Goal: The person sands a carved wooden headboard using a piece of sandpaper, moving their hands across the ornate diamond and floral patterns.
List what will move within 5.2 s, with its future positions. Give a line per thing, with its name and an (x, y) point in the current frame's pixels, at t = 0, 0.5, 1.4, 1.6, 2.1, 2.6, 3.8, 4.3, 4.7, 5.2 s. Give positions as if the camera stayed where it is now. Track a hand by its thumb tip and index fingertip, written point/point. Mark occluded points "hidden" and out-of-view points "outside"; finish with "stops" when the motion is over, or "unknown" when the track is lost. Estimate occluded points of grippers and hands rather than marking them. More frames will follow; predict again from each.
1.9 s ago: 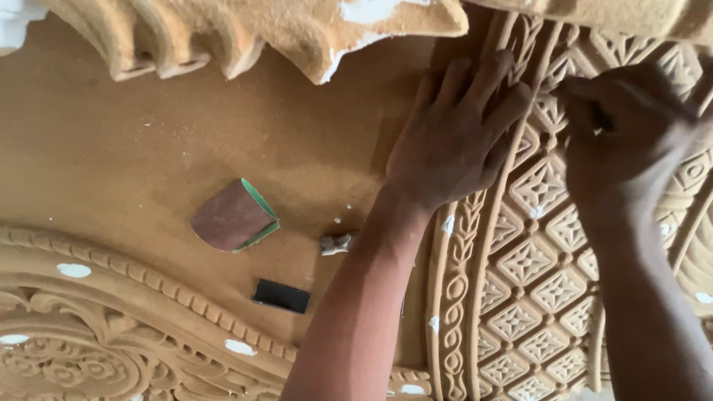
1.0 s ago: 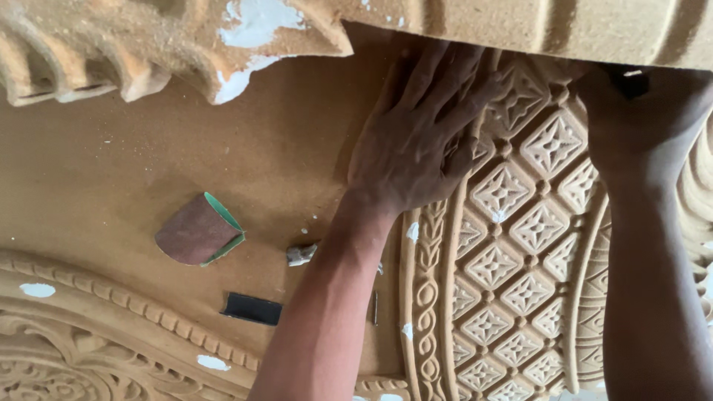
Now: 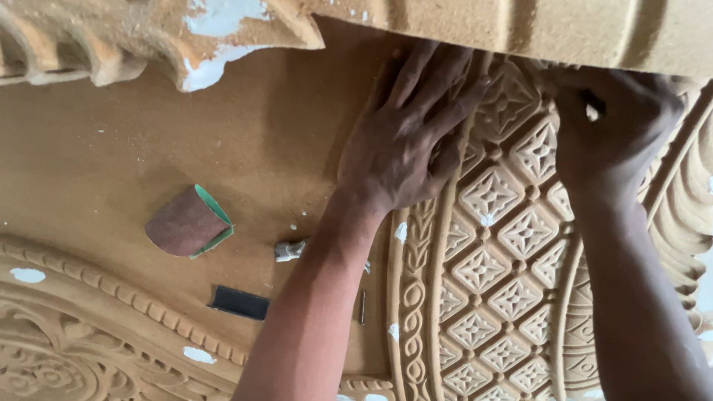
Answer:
right hand: (577, 79)/(554, 85) (562, 63)/(561, 71) (592, 63)/(631, 44) (595, 62)/(603, 56) (639, 39)/(665, 19) (626, 47)/(645, 26) (618, 37)/(630, 20) (622, 48)/(642, 22) unknown

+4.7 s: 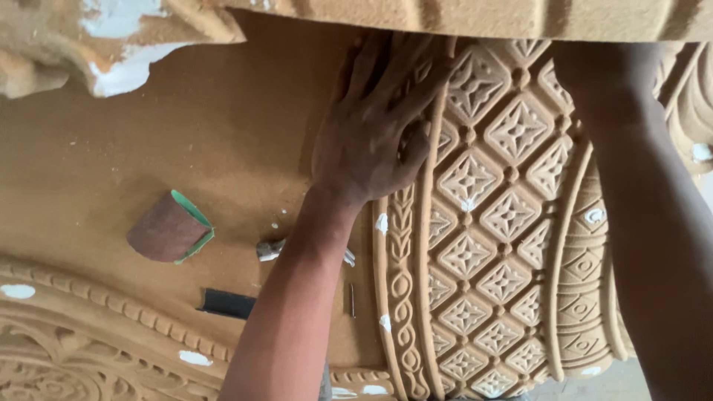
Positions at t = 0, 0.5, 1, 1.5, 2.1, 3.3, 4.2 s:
left hand: (430, 112)/(454, 56) (416, 116)/(449, 52) (417, 115)/(446, 53) (416, 115)/(449, 51) (417, 114)/(446, 56) (428, 120)/(448, 57) (415, 116)/(442, 62)

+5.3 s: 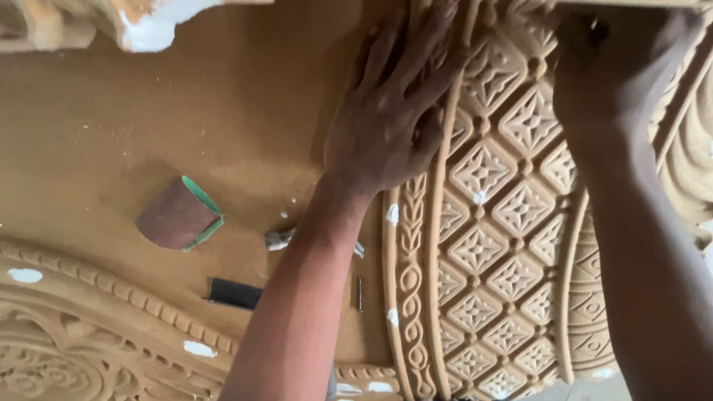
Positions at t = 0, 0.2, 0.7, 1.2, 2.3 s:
left hand: (439, 106)/(465, 53) (442, 104)/(464, 50) (441, 108)/(463, 49) (443, 107)/(464, 50) (431, 103)/(467, 31)
right hand: (586, 25)/(566, 35) (578, 35)/(563, 35) (575, 22)/(569, 22) (580, 20)/outside outside

